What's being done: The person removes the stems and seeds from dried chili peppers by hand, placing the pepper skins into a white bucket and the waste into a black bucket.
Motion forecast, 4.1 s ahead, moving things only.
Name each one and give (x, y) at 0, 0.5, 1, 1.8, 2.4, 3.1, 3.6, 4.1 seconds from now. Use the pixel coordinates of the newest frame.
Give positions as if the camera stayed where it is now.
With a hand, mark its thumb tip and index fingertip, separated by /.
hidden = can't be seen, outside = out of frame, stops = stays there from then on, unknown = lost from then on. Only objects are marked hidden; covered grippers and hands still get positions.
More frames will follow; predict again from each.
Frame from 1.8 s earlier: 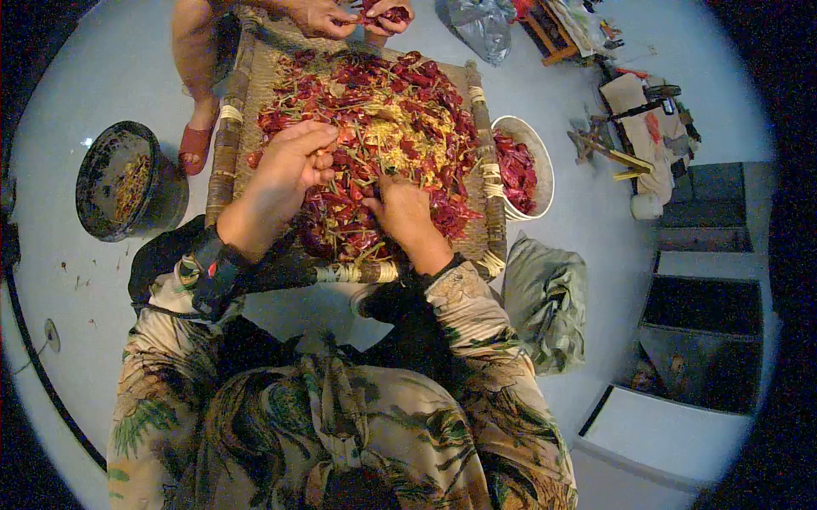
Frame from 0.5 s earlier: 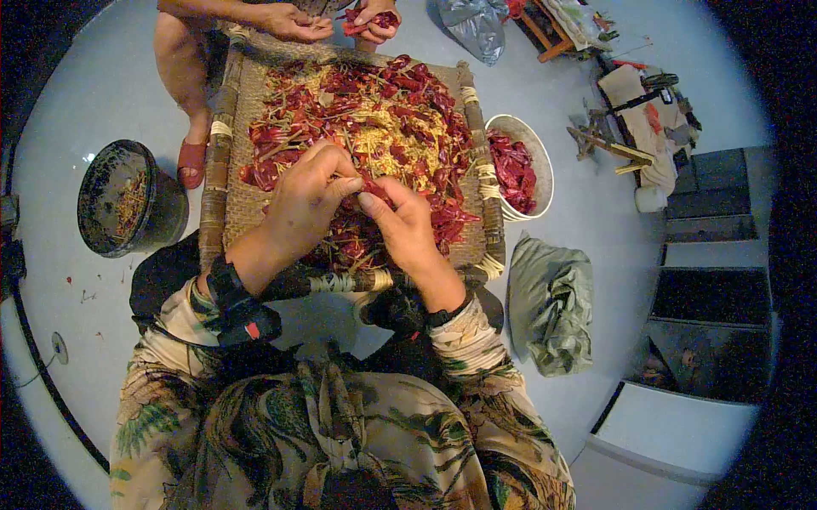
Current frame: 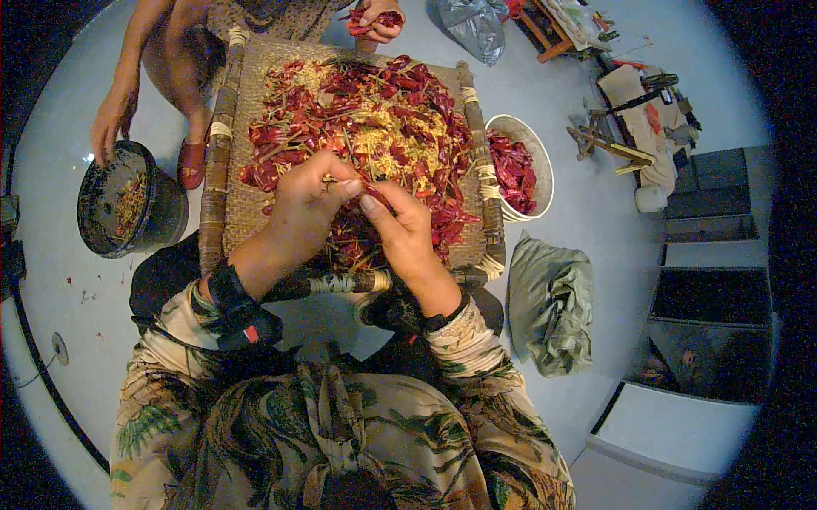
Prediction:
dried red chili pepper: hidden hidden hidden hidden (379, 186) (376, 187) (377, 162) hidden
bunch of chili stems: hidden hidden (349, 177) (298, 159) (303, 175) (330, 178) (310, 161) hidden
left hand: (356, 186)/(346, 185) (354, 183)/(346, 190) (338, 168)/(341, 181) (302, 139)/(308, 137) (319, 153)/(324, 155) (357, 186)/(353, 184) (336, 161)/(336, 165) (336, 160)/(336, 166)
right hand: (364, 201)/(361, 193) (366, 206)/(365, 199) (375, 207)/(369, 199) (467, 152)/(455, 151) (381, 193)/(396, 188) (376, 192)/(381, 176) (381, 182)/(382, 185) (461, 152)/(453, 155)

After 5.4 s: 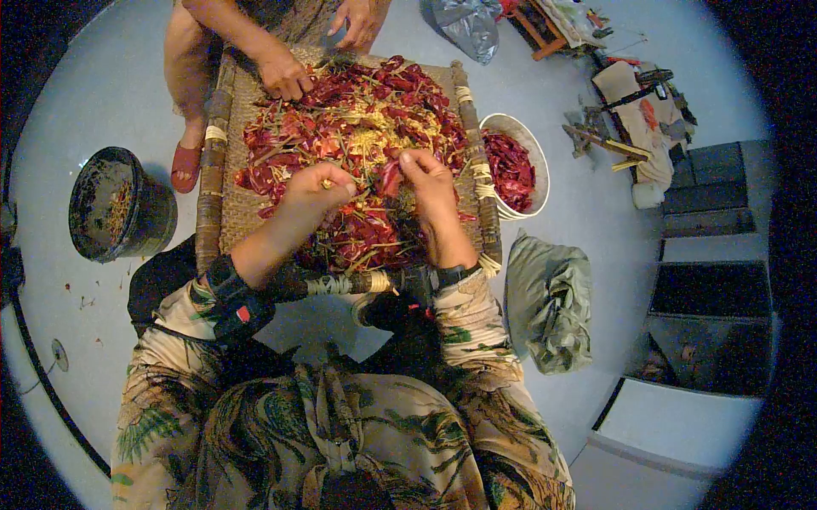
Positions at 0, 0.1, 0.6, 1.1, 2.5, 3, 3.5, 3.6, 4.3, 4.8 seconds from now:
dried red chili pepper: (389, 177) (405, 172) hidden hidden hidden hidden hidden hidden hidden hidden
dried red chili pepper: hidden hidden hidden hidden (365, 172) (359, 177) (352, 182) (350, 182) (360, 187) (382, 163)
bunch of chili stems: (334, 186) (333, 186) (330, 184) (328, 183) (315, 165) (311, 166) (306, 168) (305, 168) (339, 182) (259, 124)
left hand: (352, 189)/(349, 190) (350, 189)/(347, 190) (350, 187)/(347, 189) (347, 189)/(344, 190) (344, 171)/(336, 162) (340, 179)/(332, 175) (337, 166)/(329, 172) (332, 167)/(325, 172) (328, 166)/(326, 178) (243, 118)/(243, 126)
right hand: (402, 156)/(395, 156) (416, 153)/(411, 157) (516, 155)/(506, 148) (398, 158)/(400, 156) (358, 187)/(354, 166) (351, 183)/(349, 179) (353, 185)/(342, 191) (352, 189)/(344, 190) (361, 192)/(338, 194) (391, 158)/(369, 169)

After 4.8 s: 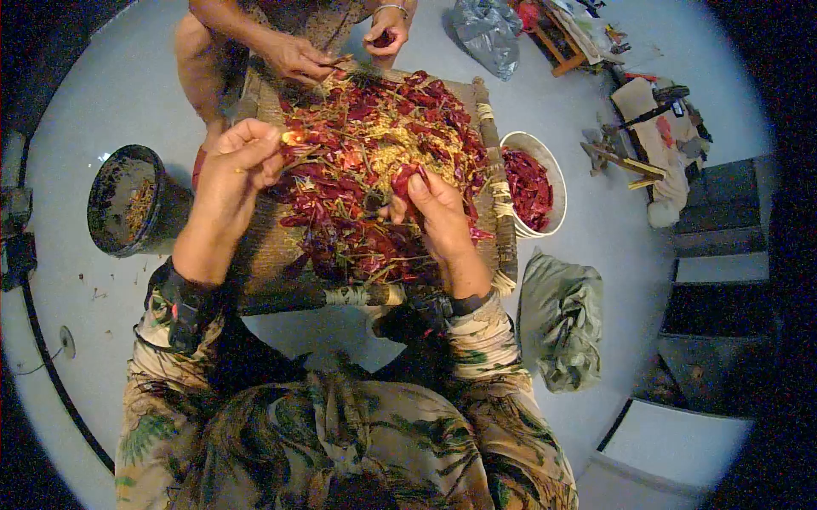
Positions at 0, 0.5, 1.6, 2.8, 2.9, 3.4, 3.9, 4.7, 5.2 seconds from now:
dried red chili pepper: (406, 181) (403, 175) (413, 175) (416, 172) (420, 172) (423, 172) (438, 173) (401, 190) (387, 196)
dried red chili pepper: hidden hidden hidden hidden hidden hidden (376, 178) (369, 200) (362, 198)
left hand: (272, 131)/(272, 138) (100, 168)/(109, 170) (262, 171)/(276, 165) (291, 191)/(298, 181) (291, 189)/(296, 182) (290, 181)/(290, 177) (334, 193)/(330, 196) (355, 198)/(352, 173) (352, 202)/(345, 196)
right hand: (415, 177)/(393, 186) (409, 168)/(396, 178) (418, 169)/(404, 177) (425, 167)/(410, 174) (430, 166)/(412, 174) (430, 168)/(414, 177) (413, 175)/(421, 166) (378, 201)/(382, 184) (360, 211)/(364, 189)

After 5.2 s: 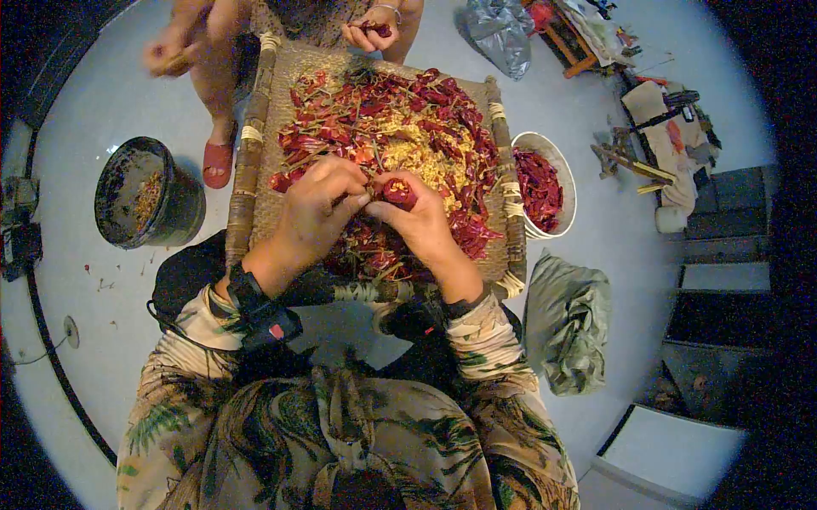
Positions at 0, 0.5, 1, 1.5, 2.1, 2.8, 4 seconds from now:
dried red chili pepper: (398, 193) (398, 200) (416, 192) (547, 174) hidden hidden hidden
dried red chili pepper: hidden hidden hidden hidden (335, 178) (382, 176) (369, 185)
left hand: (363, 198)/(357, 191) (359, 189)/(351, 191) (328, 159)/(327, 163) (318, 162)/(327, 152) (333, 186)/(318, 178) (356, 204)/(347, 196) (351, 181)/(348, 176)
right hand: (371, 207)/(375, 185) (374, 206)/(376, 194) (386, 198)/(385, 187) (569, 175)/(553, 160) (400, 177)/(393, 172) (371, 181)/(375, 172) (362, 198)/(365, 191)

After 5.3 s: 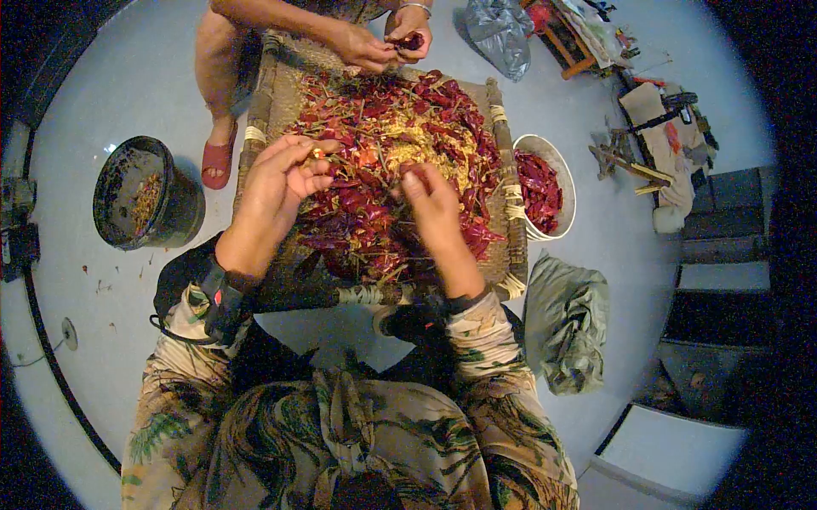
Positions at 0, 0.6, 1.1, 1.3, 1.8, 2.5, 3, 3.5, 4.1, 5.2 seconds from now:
dried red chili pepper: (411, 173) (409, 175) (405, 170) (426, 178) (427, 192) (406, 200) (414, 198) (419, 201) (423, 204) (428, 198)
dried red chili pepper: hidden hidden hidden hidden (397, 184) (386, 197) (392, 201) (397, 209) (403, 212) (413, 225)
bunch of chili stems: (314, 154) (319, 177) hidden hidden hidden hidden (360, 200) (366, 223) (374, 230) (381, 218)
left hand: (307, 142)/(314, 141) (324, 162)/(336, 160) (326, 159)/(340, 159) (341, 170)/(356, 177) (371, 195)/(376, 190) (373, 199)/(364, 198) (380, 198)/(373, 198) (379, 203)/(370, 208) (385, 209)/(377, 213) (386, 210)/(384, 214)
right hand: (405, 177)/(402, 170) (385, 180)/(394, 175) (385, 174)/(389, 176) (411, 171)/(412, 168) (412, 182)/(408, 177) (380, 203)/(382, 183) (393, 193)/(391, 190) (405, 197)/(400, 197) (415, 203)/(409, 198) (422, 189)/(417, 188)

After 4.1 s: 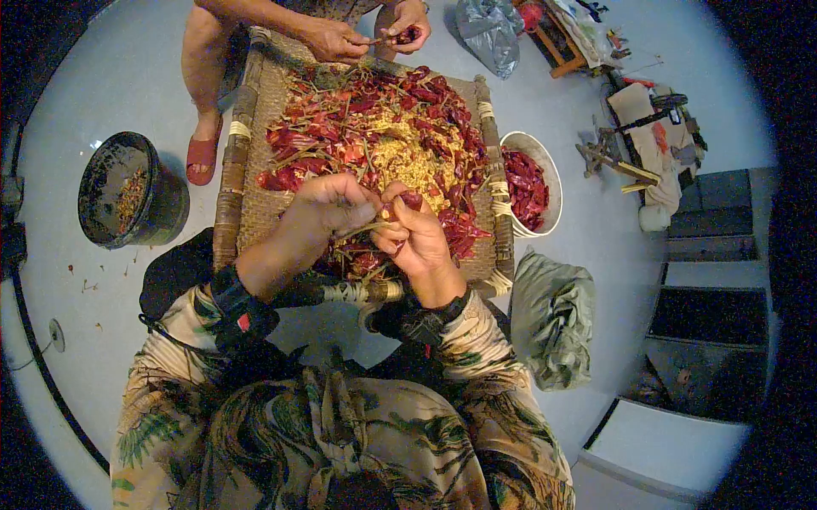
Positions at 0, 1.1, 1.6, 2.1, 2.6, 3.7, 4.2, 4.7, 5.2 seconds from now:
dried red chili pepper: (410, 200) (415, 195) (469, 185) hidden hidden hidden hidden hidden hidden
dried red chili pepper: hidden hidden hidden hidden hidden (374, 167) (366, 191) (371, 191) (363, 196)
bunch of chili stems: (360, 227) (367, 215) (335, 193) (326, 172) (302, 151) (333, 179) (331, 173) (326, 175) hidden
left hand: (371, 206)/(362, 210) (371, 206)/(370, 211) (342, 174)/(356, 173) (326, 148)/(333, 156) (301, 138)/(310, 128) (350, 179)/(342, 176) (350, 178)/(347, 173) (353, 185)/(349, 178) (356, 190)/(347, 187)
right hand: (401, 200)/(395, 194) (409, 186)/(403, 184) (487, 159)/(475, 155) (524, 163)/(511, 154) (331, 213)/(342, 196) (376, 181)/(381, 174) (357, 206)/(363, 180) (363, 199)/(367, 184) (353, 207)/(367, 198)

